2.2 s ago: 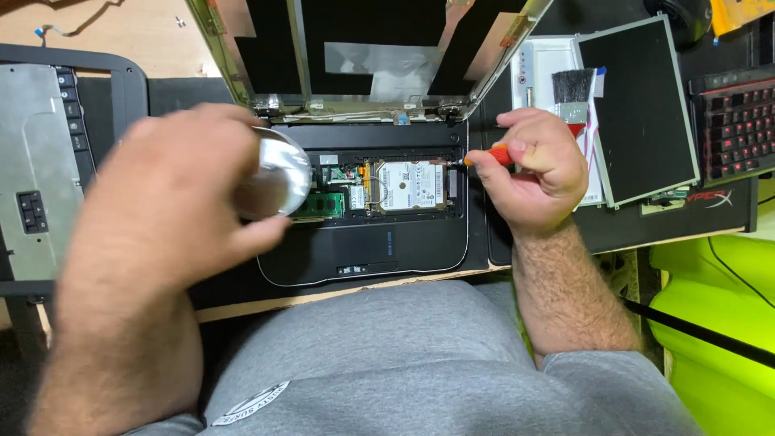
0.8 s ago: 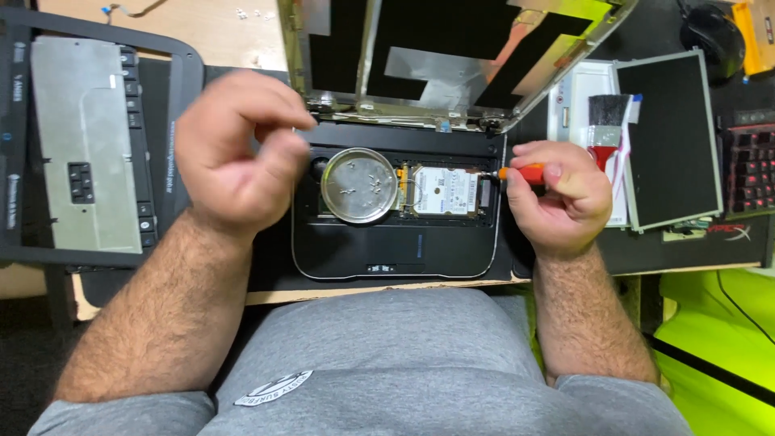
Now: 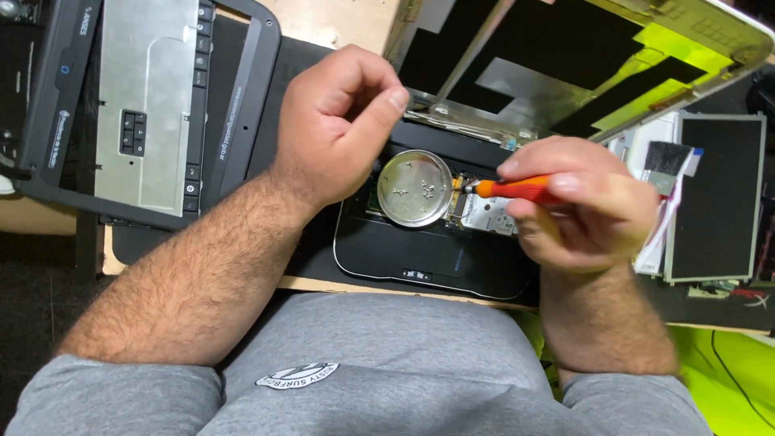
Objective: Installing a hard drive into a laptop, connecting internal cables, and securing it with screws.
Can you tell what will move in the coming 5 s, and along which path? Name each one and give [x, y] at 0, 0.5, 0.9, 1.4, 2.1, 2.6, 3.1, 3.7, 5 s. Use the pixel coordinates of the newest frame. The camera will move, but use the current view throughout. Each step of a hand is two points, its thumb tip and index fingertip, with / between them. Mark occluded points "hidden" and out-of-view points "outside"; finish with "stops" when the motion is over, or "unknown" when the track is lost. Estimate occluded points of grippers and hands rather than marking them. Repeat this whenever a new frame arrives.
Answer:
orange and red screwdriver: [511, 189] [467, 190] [470, 187] [490, 184] [496, 185] [498, 186] [488, 188] [641, 223] [568, 241]
left hand: [398, 92]/[393, 105] [425, 149]/[421, 150] [417, 169]/[427, 165] [436, 193]/[431, 186] [437, 207]/[436, 181] [440, 192]/[435, 187] [438, 196]/[431, 191] [441, 165]/[445, 123] [425, 119]/[424, 104]
right hand: [510, 209]/[550, 183] [464, 202]/[480, 186] [468, 198]/[489, 182] [501, 193]/[536, 176] [511, 195]/[549, 183] [512, 195]/[551, 185] [484, 208]/[520, 167] [640, 237]/[730, 235] [568, 249]/[594, 238]

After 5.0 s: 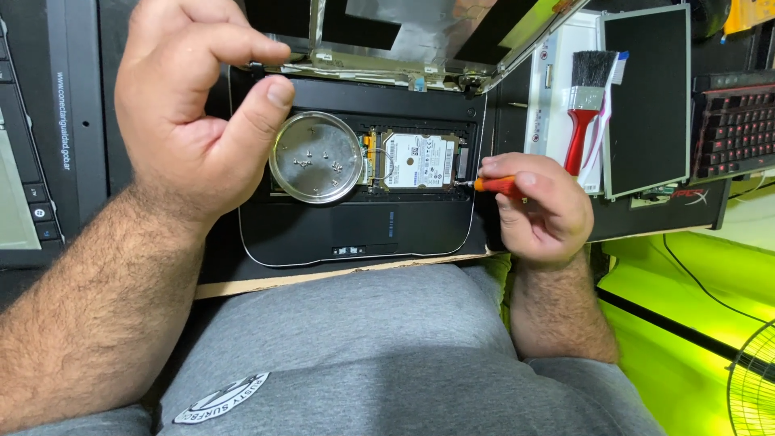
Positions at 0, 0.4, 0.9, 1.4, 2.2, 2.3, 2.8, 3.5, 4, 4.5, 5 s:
orange and red screwdriver: [496, 184] [501, 182] [498, 189] [503, 193] [499, 204] [499, 198] [502, 188] [501, 193] [505, 196] [500, 199] [487, 183]
left hand: [283, 74]/[280, 54] [276, 68]/[269, 50] [284, 70]/[275, 52] [287, 74]/[278, 59] [293, 81]/[284, 63] [291, 78]/[281, 65] [296, 83]/[286, 67] [294, 81]/[286, 72] [295, 84]/[287, 75] [291, 81]/[282, 74] [259, 62]/[271, 58]
right hand: [500, 192]/[519, 177] [482, 187]/[527, 181] [503, 205]/[521, 189] [508, 211]/[535, 193] [496, 217]/[521, 215] [492, 200]/[525, 215] [504, 191]/[530, 183] [490, 200]/[525, 184] [493, 200]/[535, 192] [486, 202]/[522, 194] [488, 194]/[539, 184]

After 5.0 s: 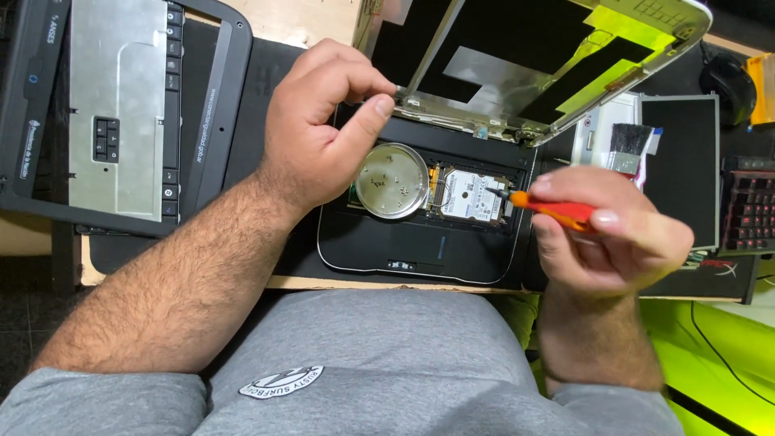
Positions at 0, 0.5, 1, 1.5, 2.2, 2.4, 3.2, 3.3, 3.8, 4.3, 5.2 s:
orange and red screwdriver: [545, 208] [481, 153] [462, 171] [448, 169] [443, 155] [439, 155] [465, 158] [464, 158] [468, 158] [470, 159] [463, 173]
left hand: [384, 97]/[391, 95] [320, 48]/[344, 50] [349, 69]/[361, 81] [365, 80]/[369, 98] [364, 81]/[368, 99] [370, 86]/[370, 104] [405, 185]/[411, 156] [411, 175]/[410, 166] [401, 172]/[403, 165] [411, 174]/[408, 170] [413, 181]/[403, 174]
right hand: [542, 220]/[592, 210] [484, 162]/[539, 140] [466, 185]/[503, 158] [450, 180]/[477, 156] [442, 166]/[467, 147] [439, 167]/[464, 148] [475, 169]/[513, 150] [474, 168]/[514, 151] [479, 168]/[521, 152] [478, 170]/[520, 154] [457, 188]/[500, 164]

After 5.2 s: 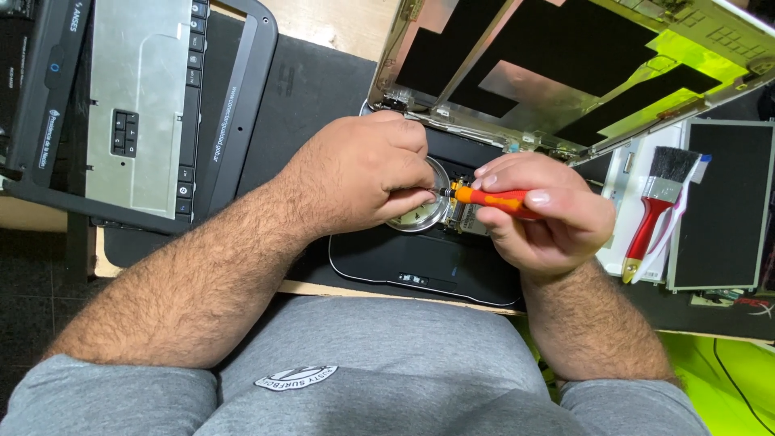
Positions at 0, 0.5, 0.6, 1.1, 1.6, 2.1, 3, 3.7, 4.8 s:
orange and red screwdriver: [490, 200] [496, 198] [522, 193] [509, 183] [497, 180] [491, 183] [510, 170] [504, 173] [504, 176]
left hand: [435, 196]/[425, 188] [447, 202]/[443, 175] [450, 193]/[446, 155] [426, 133]/[424, 130] [428, 142]/[427, 139] [431, 142]/[427, 144] [434, 147]/[428, 155] stops
right hand: [482, 214]/[534, 197] [498, 220]/[540, 201] [513, 211]/[573, 188] [496, 189]/[531, 172] [485, 184]/[511, 170] [494, 194]/[505, 177] [523, 181]/[542, 163] [526, 189]/[527, 165] [480, 187]/[527, 184]

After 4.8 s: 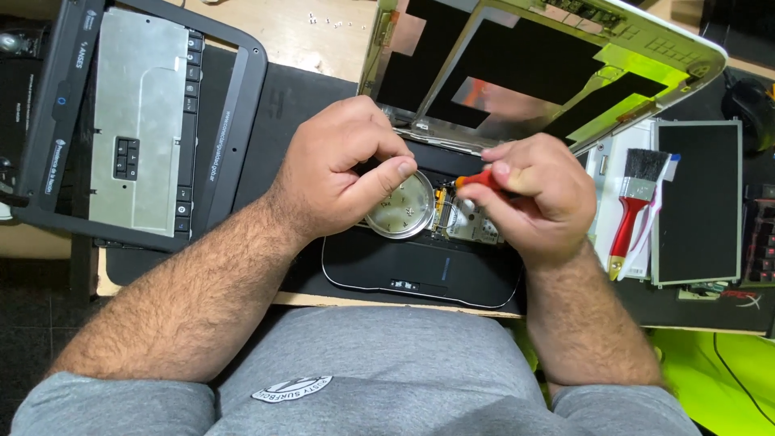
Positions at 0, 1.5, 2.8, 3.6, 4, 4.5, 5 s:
orange and red screwdriver: [478, 180] [480, 181] [476, 178] [475, 183] [489, 184] [446, 191] [474, 191]
left hand: [410, 158]/[405, 167] [412, 154]/[407, 168] [411, 152]/[406, 167] [406, 152]/[402, 162] [341, 85]/[366, 100] [392, 149]/[405, 150] [403, 196]/[410, 179]
right hand: [458, 191]/[500, 187] [460, 179]/[485, 170] [465, 173]/[484, 176] [460, 186]/[494, 187] [492, 194]/[521, 178] [450, 209]/[472, 197] [487, 206]/[514, 194]

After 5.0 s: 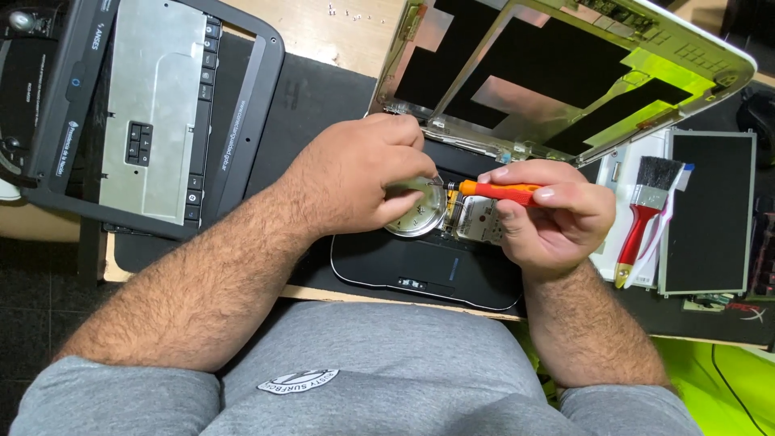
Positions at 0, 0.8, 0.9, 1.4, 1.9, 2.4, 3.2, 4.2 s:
orange and red screwdriver: [493, 191] [483, 206] [480, 209] [493, 211] [487, 247] [477, 245] [475, 247] [512, 230]
left hand: [417, 194]/[426, 177] [427, 193]/[414, 192] [428, 195]/[414, 194] [439, 204]/[434, 188] [422, 137]/[423, 134] [428, 144]/[426, 148] [429, 146]/[424, 152] [414, 196]/[433, 189]
right hand: [505, 207]/[535, 196] [477, 223]/[511, 219] [474, 232]/[503, 219] [491, 227]/[527, 203] [486, 257]/[513, 247] [476, 253]/[493, 247] [466, 265]/[491, 253] [521, 240]/[564, 237]

